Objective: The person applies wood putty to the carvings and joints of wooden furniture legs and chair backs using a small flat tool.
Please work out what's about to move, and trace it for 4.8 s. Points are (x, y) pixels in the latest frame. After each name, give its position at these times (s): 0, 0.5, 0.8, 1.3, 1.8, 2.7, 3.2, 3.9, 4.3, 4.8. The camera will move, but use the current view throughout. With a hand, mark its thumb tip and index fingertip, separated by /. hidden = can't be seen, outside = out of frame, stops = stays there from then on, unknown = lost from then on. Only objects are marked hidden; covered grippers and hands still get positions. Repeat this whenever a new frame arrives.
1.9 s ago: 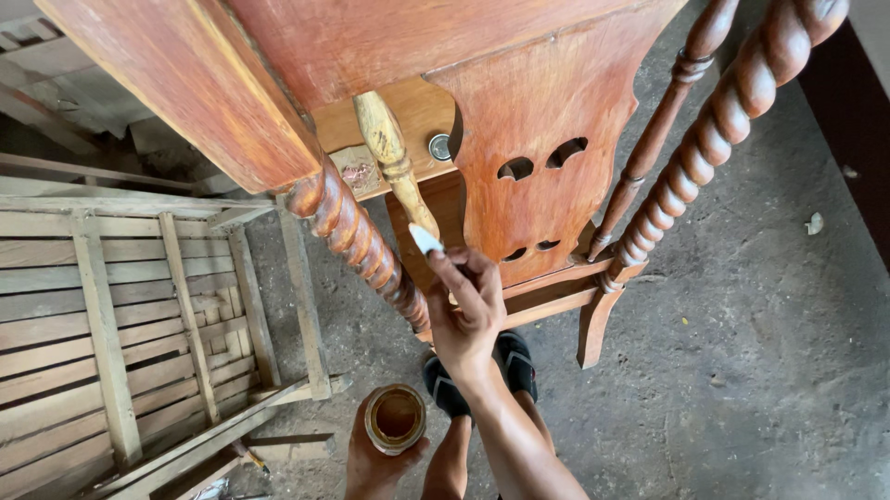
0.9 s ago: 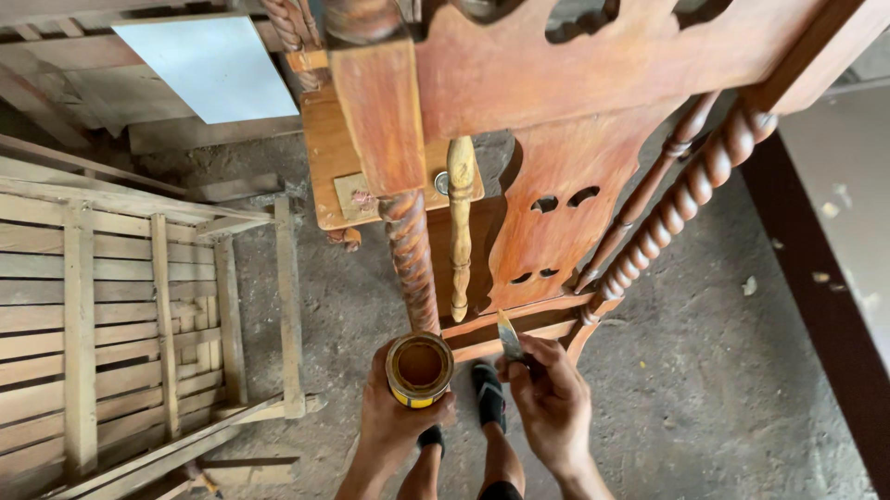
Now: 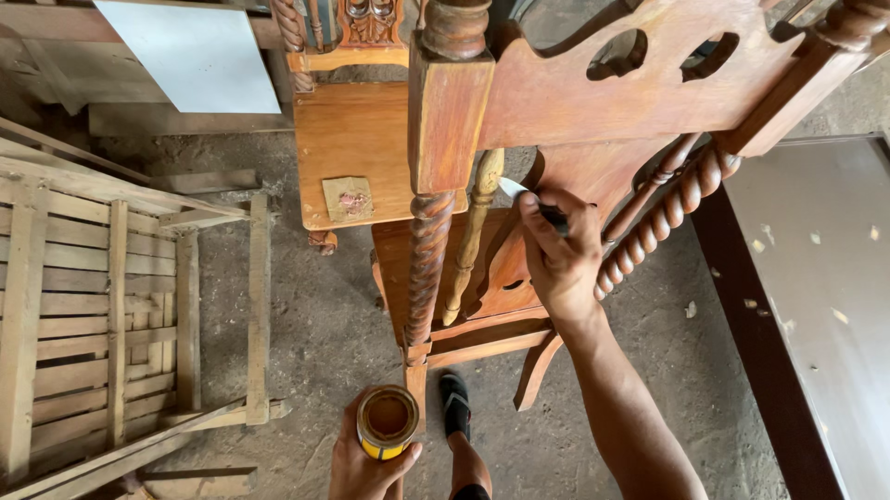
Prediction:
small open yellow can of wood putty: (387, 421) (391, 431) (384, 433) (381, 438) (407, 442) (490, 491) outside (497, 460) (487, 445) (520, 414)
small black-handled putty knife: (535, 204) (548, 206) (556, 209) (564, 333) (567, 462) (633, 486) (644, 482) (644, 443) (574, 365) (540, 317)
left hand: (415, 447)/(371, 391) (416, 458)/(373, 400) (411, 459)/(367, 404) (413, 459)/(368, 406) (433, 464)/(393, 407) outside/(475, 460) outside/(489, 484) (523, 491)/(484, 429) (516, 476)/(482, 416) (549, 437)/(516, 388)
right hand: (524, 214)/(521, 192) (539, 219)/(528, 192) (543, 221)/(531, 197) (568, 340)/(567, 325) (578, 481)/(573, 451) (644, 498)/(636, 475) (652, 490)/(642, 474) (646, 459)/(645, 436) (574, 379)/(574, 360) (539, 327)/(540, 311)

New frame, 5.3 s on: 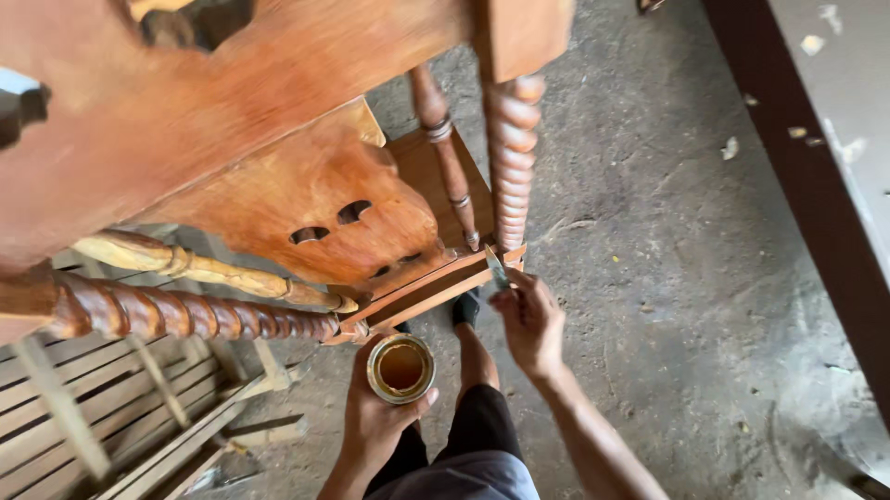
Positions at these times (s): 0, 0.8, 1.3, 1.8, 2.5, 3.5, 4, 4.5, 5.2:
small open yellow can of wood putty: (400, 368) (409, 356) (413, 353) (413, 347) (458, 395) outside outside outside (256, 456)
small black-handled putty knife: (503, 285) (531, 216) (512, 239) (483, 353) (495, 417) (565, 446) (575, 499) outside outside
left hand: (436, 385)/(397, 332) (432, 375)/(397, 330) (437, 368)/(402, 325) (436, 364)/(399, 320) (474, 417)/(451, 354) outside outside outside/(319, 490) (297, 479)/(212, 404)
right hand: (507, 287)/(507, 266) (533, 220)/(523, 211) (518, 259)/(513, 236) (494, 351)/(477, 344) (500, 431)/(501, 419) (566, 448)/(575, 426) outside/(586, 477) outside outside

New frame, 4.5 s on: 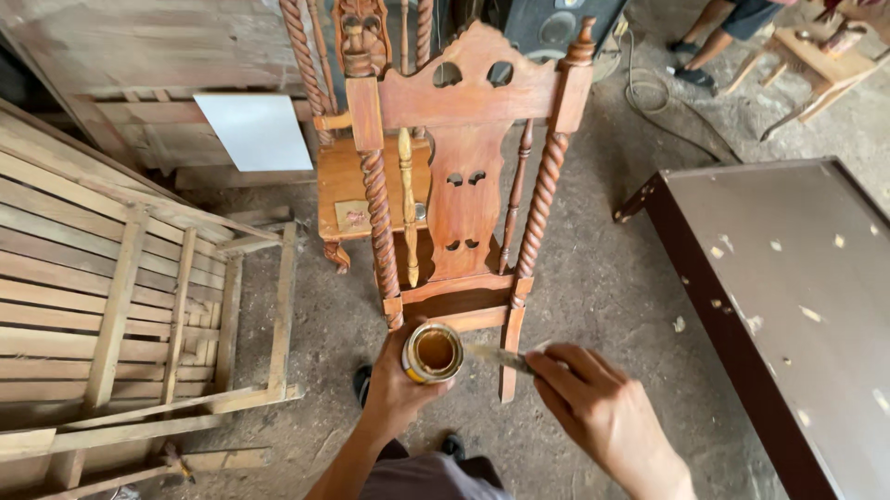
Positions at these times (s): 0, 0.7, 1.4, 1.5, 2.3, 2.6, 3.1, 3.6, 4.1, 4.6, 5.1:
small open yellow can of wood putty: (432, 353) (397, 294) (398, 264) (394, 263) (359, 279) (353, 279) (349, 276) (349, 276) (358, 274) stops
small black-handled putty knife: (526, 364) (435, 285) (443, 245) (456, 243) (399, 180) (402, 191) (389, 187) (391, 185) (398, 177) (390, 162) (398, 174)
left hand: (451, 379)/(424, 320) (411, 317)/(388, 259) (412, 283)/(383, 233) (412, 281)/(377, 235) (390, 292)/(349, 260) (384, 292)/(344, 260) (377, 291)/(344, 257) (379, 292)/(344, 259) (386, 286)/(352, 254) stops
right hand: (539, 382)/(536, 356) (449, 304)/(440, 281) (454, 258)/(443, 243) (471, 254)/(459, 236) (406, 201)/(398, 175) (403, 212)/(400, 184) (390, 207)/(388, 178) (393, 210)/(393, 181) (399, 199)/(395, 169) (395, 187)/(390, 159) (401, 199)/(395, 170)

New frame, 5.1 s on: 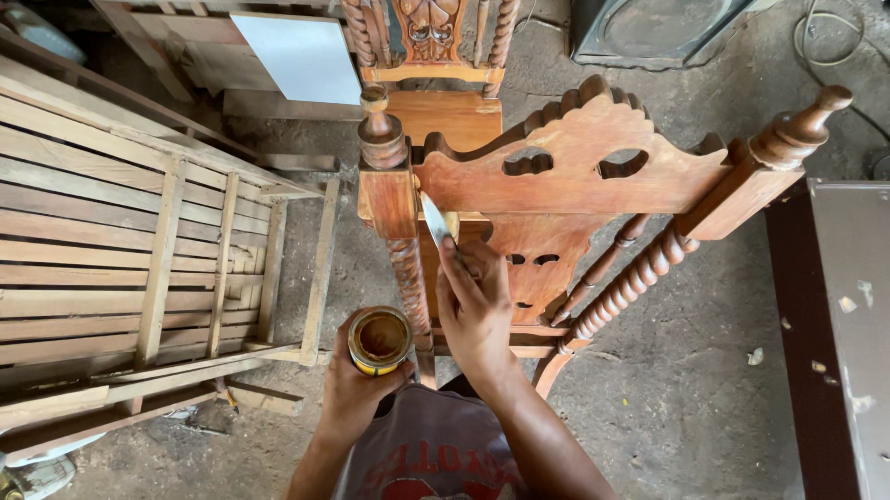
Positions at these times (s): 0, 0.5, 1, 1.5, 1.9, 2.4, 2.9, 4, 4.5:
small black-handled putty knife: (445, 240) (446, 233) (440, 213) (458, 215) (450, 220) (478, 235) (471, 203) (511, 321) (489, 180)
left hand: (412, 367)/(374, 311) (408, 370)/(370, 313) (406, 371)/(366, 316) (404, 371)/(365, 316) (406, 369)/(369, 317) (404, 371)/(366, 320) (404, 372)/(361, 323) (405, 355)/(358, 300) (408, 377)/(363, 320)
right hand: (444, 270)/(441, 240) (449, 257)/(444, 232) (445, 249)/(440, 214) (460, 248)/(455, 211) (450, 255)/(447, 218) (498, 261)/(486, 230) (495, 223)/(474, 196) (529, 321)/(493, 315) (511, 191)/(496, 164)

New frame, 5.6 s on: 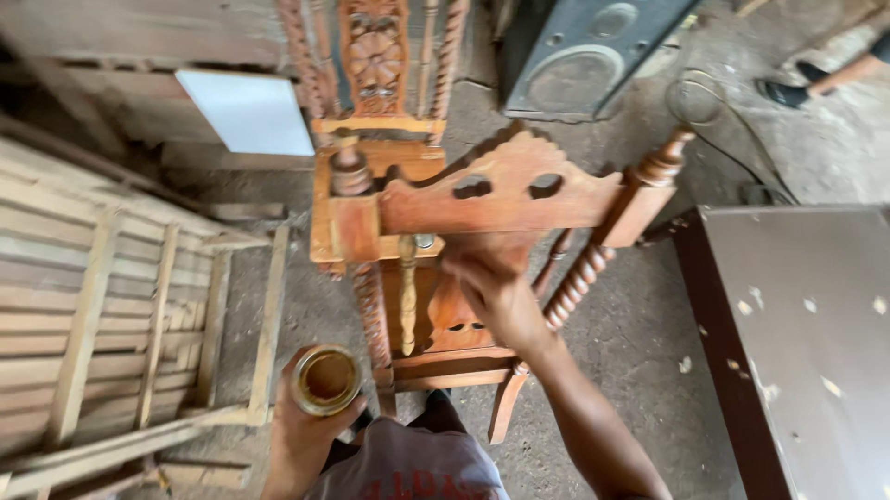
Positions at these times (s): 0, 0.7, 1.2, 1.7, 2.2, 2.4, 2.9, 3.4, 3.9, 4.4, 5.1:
small open yellow can of wood putty: (327, 379) (455, 339) (437, 329) (430, 323) (433, 326) (432, 323) (426, 314) (437, 313) (415, 318) (393, 337) (392, 346)
small black-handled putty knife: (452, 261) (600, 351) (510, 340) (470, 333) (474, 339) (475, 348) (476, 368) (483, 365) (546, 310) (583, 255) (573, 249)
left hand: (363, 401)/(321, 351) (482, 367)/(453, 308) (444, 355)/(438, 291) (430, 349)/(434, 281) (430, 348)/(440, 282) (430, 347)/(438, 280) (433, 348)/(441, 288) (444, 344)/(452, 285) (416, 352)/(430, 292) (396, 372)/(411, 316) (395, 373)/(412, 321)
right hand: (465, 278)/(455, 261) (608, 366)/(607, 347) (519, 364)/(518, 337) (470, 348)/(467, 328) (471, 353)/(472, 337) (471, 363)/(476, 339) (475, 378)/(477, 356) (477, 372)/(488, 346) (528, 322)/(544, 300) (564, 267)/(584, 251) (553, 261)/(578, 245)

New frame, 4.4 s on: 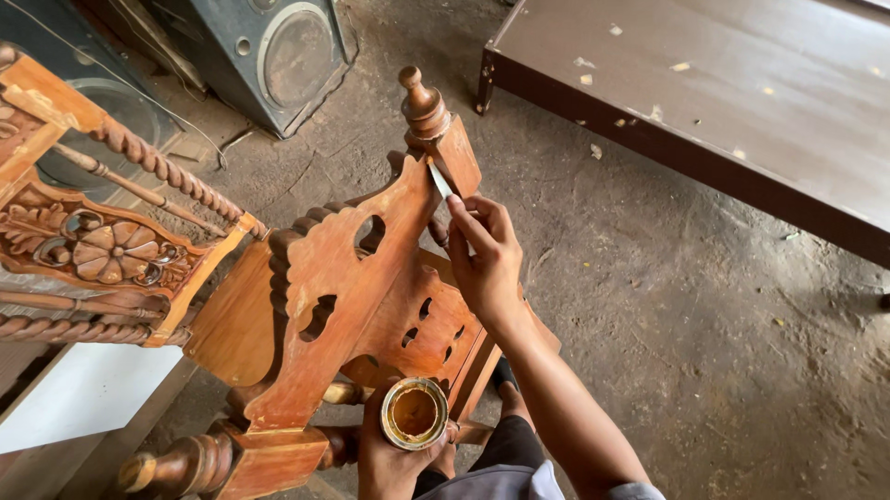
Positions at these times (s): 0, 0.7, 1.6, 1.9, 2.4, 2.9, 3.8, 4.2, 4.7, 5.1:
small open yellow can of wood putty: (414, 412) (422, 416) (421, 409) (426, 409) (426, 413) (419, 418) (432, 405) (435, 401) (425, 382) (408, 387)
small black-handled putty knife: (453, 201) (441, 211) (430, 212) (459, 228) (450, 220) (443, 235) (455, 192) (451, 183) (493, 304) (523, 349)
left hand: (447, 432)/(406, 381) (447, 430)/(412, 380) (459, 427)/(413, 378) (462, 424)/(422, 379) (461, 428)/(425, 385) (454, 434)/(423, 391) (462, 424)/(421, 377) (468, 420)/(427, 372) (455, 401)/(415, 356) (440, 407)/(404, 363)
right hand: (453, 224)/(450, 199) (440, 235)/(440, 206) (419, 247)/(430, 213) (453, 263)/(458, 226) (451, 248)/(451, 218) (448, 263)/(448, 230) (466, 227)/(461, 193) (460, 219)/(455, 181) (508, 331)/(494, 297) (529, 363)/(520, 354)

